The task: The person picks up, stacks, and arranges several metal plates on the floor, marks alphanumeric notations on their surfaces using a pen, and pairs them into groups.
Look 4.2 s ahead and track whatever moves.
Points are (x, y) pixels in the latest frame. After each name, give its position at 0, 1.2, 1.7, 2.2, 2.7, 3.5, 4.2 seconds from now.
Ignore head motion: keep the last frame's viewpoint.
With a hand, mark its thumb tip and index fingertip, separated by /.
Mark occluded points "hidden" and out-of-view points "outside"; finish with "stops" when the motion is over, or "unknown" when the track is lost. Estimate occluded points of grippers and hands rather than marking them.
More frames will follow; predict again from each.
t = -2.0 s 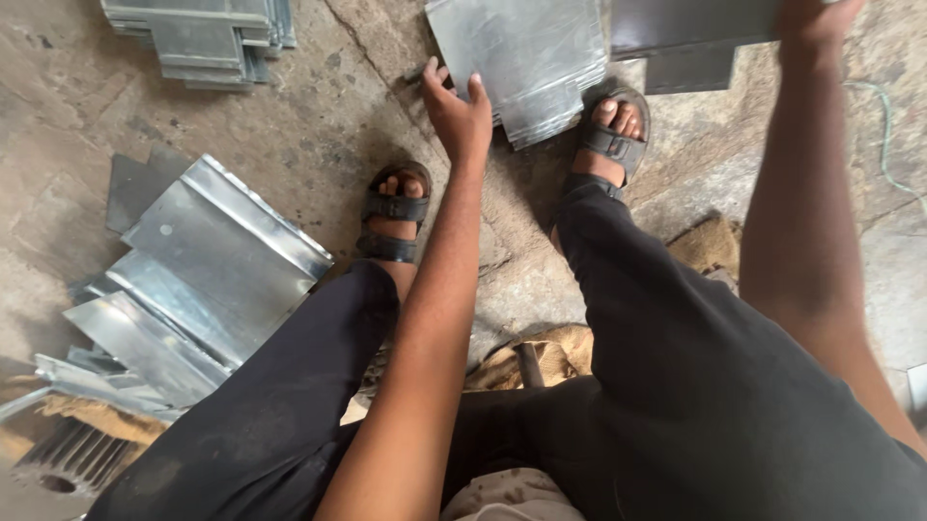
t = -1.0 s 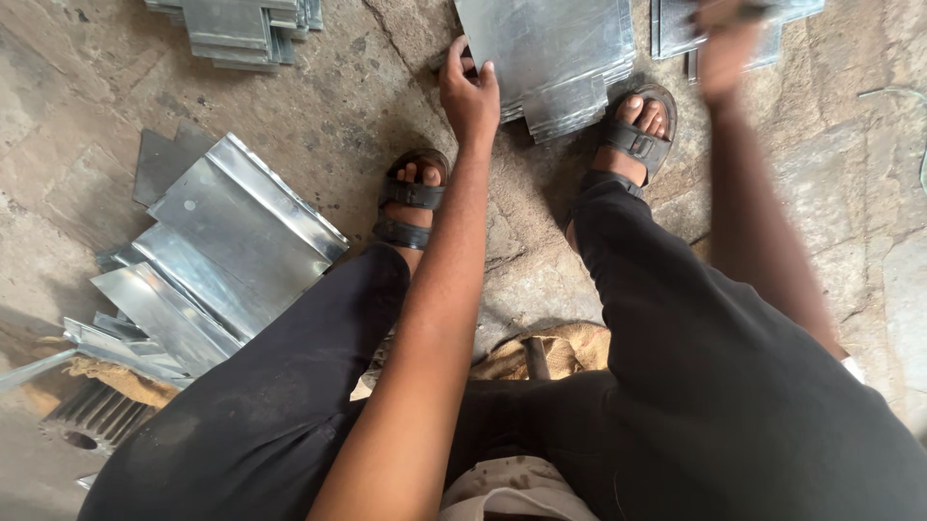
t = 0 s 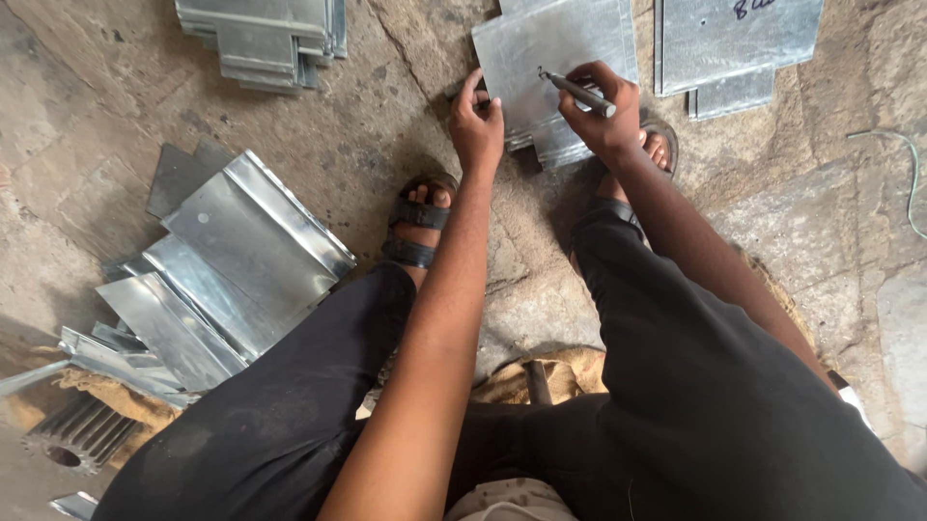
grey marker pen: (578, 91) (595, 81) (730, 53) (875, 35) (752, 59) (593, 91) (605, 87)
tabbed metal plate: (553, 65) (553, 65) (606, 56) (752, 28) (740, 66) stops
left hand: (498, 97)/(479, 62) (499, 93)/(476, 62) (535, 71)/(530, 58) (513, 76)/(474, 48) (518, 55)/(482, 6) (525, 83)/(490, 14) (524, 86)/(491, 21)
right hand: (562, 94)/(567, 80) (576, 66)/(581, 53) (712, 1)/outside outside unknown

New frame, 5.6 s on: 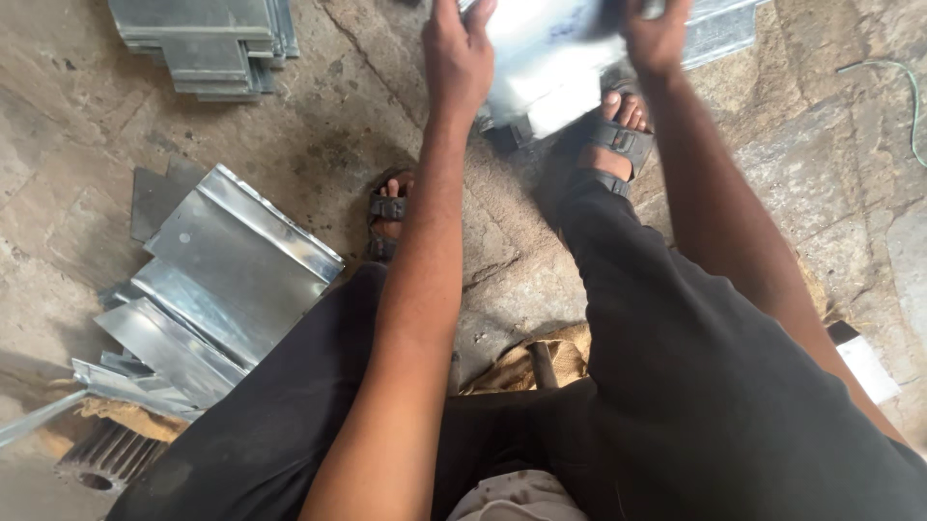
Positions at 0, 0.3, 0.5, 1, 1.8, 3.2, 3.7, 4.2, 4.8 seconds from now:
tabbed metal plate: (553, 36) (586, 32) (618, 29) (699, 19) (699, 19) (699, 19) hidden hidden hidden
tabbed metal plate: hidden (523, 49) (523, 49) (523, 49) (523, 49) (539, 40) (617, 30) (698, 19) (698, 19)
left hand: outside outside (488, 38)/outside (483, 52)/outside (479, 45)/(451, 9) (485, 10)/outside (483, 30)/outside (470, 62)/outside (472, 63)/outside

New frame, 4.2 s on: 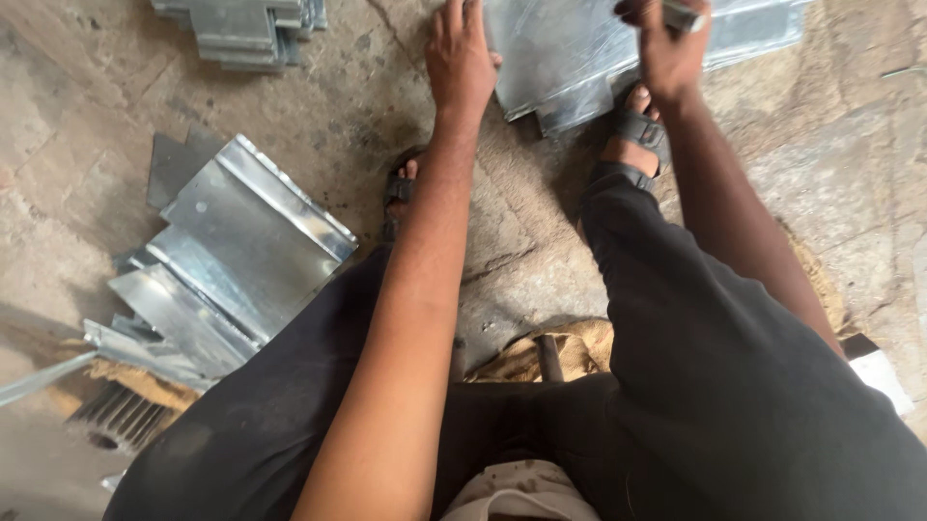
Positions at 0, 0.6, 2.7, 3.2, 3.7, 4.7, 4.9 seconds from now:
grey marker pen: hidden (590, 46) hidden hidden outside (577, 43) (582, 38)
tabbed metal plate: (562, 41) (562, 41) (551, 41) (624, 7) outside stops
left hand: (499, 47)/outside (502, 47)/outside (490, 24)/(480, 14) outside (499, 27)/outside stops

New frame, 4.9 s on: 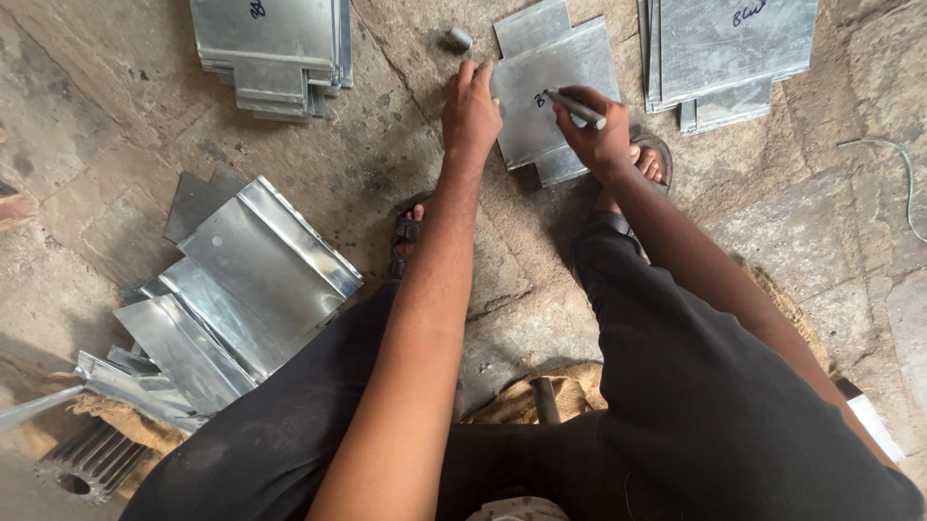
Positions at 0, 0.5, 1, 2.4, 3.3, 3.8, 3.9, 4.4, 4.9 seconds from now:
grey marker pen: (575, 109) (585, 107) (588, 102) hidden (621, 72) (603, 79) (606, 75) (585, 85) (843, 110)
grey marker cap: (458, 39) (458, 39) (458, 39) (457, 54) (535, 59) (561, 43) (570, 39) (551, 54) (826, 87)
left hand: (498, 99)/(487, 53) (499, 100)/(486, 53) (499, 97)/(489, 51) (449, 58)/(458, 18) (536, 56)/(539, 45) (559, 56)/(564, 32) (566, 55)/(572, 28) (556, 67)/(553, 44) (541, 110)/(526, 92)
right hand: (543, 100)/(545, 83) (554, 91)/(558, 78) (566, 85)/(568, 67) unknown

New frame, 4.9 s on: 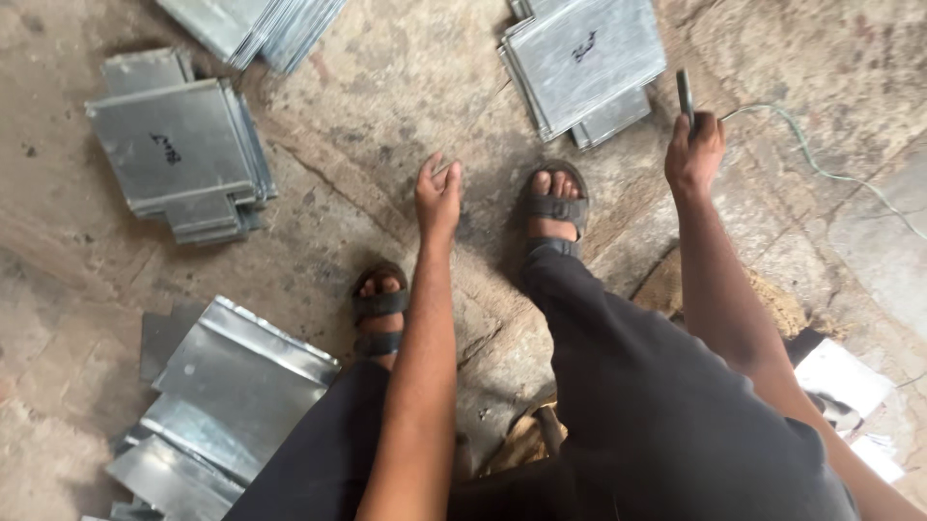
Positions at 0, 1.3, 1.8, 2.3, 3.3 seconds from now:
grey marker pen: (687, 101) (571, 128) stops
grey marker cap: (682, 78) hidden (627, 107) stops
tabbed metal plate: (587, 52) (587, 52) (561, 50) (568, 51) (437, 94)
left hand: (455, 163)/(439, 150) (574, 168)/(540, 116) (587, 163)/(541, 106) (564, 132)/(524, 123) (385, 87)/(371, 44)
right hand: (678, 89)/(688, 92) outside outside outside (499, 115)/(494, 105)

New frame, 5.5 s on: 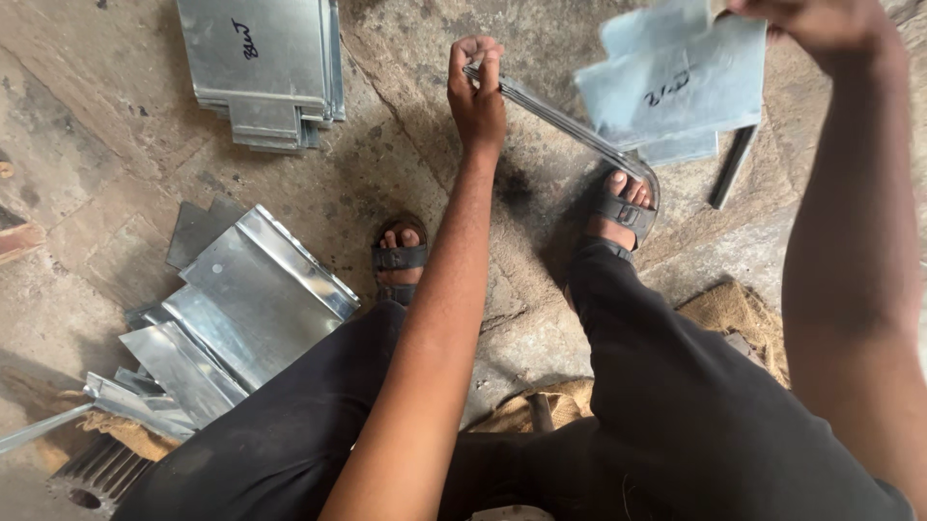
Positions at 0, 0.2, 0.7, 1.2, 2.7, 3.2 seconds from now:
tabbed metal plate: hidden (669, 95) (551, 79) (563, 119) outside hidden
left hand: (488, 55)/(492, 46) (484, 58)/(493, 51) (456, 62)/(466, 25) (456, 66)/(466, 32) unknown

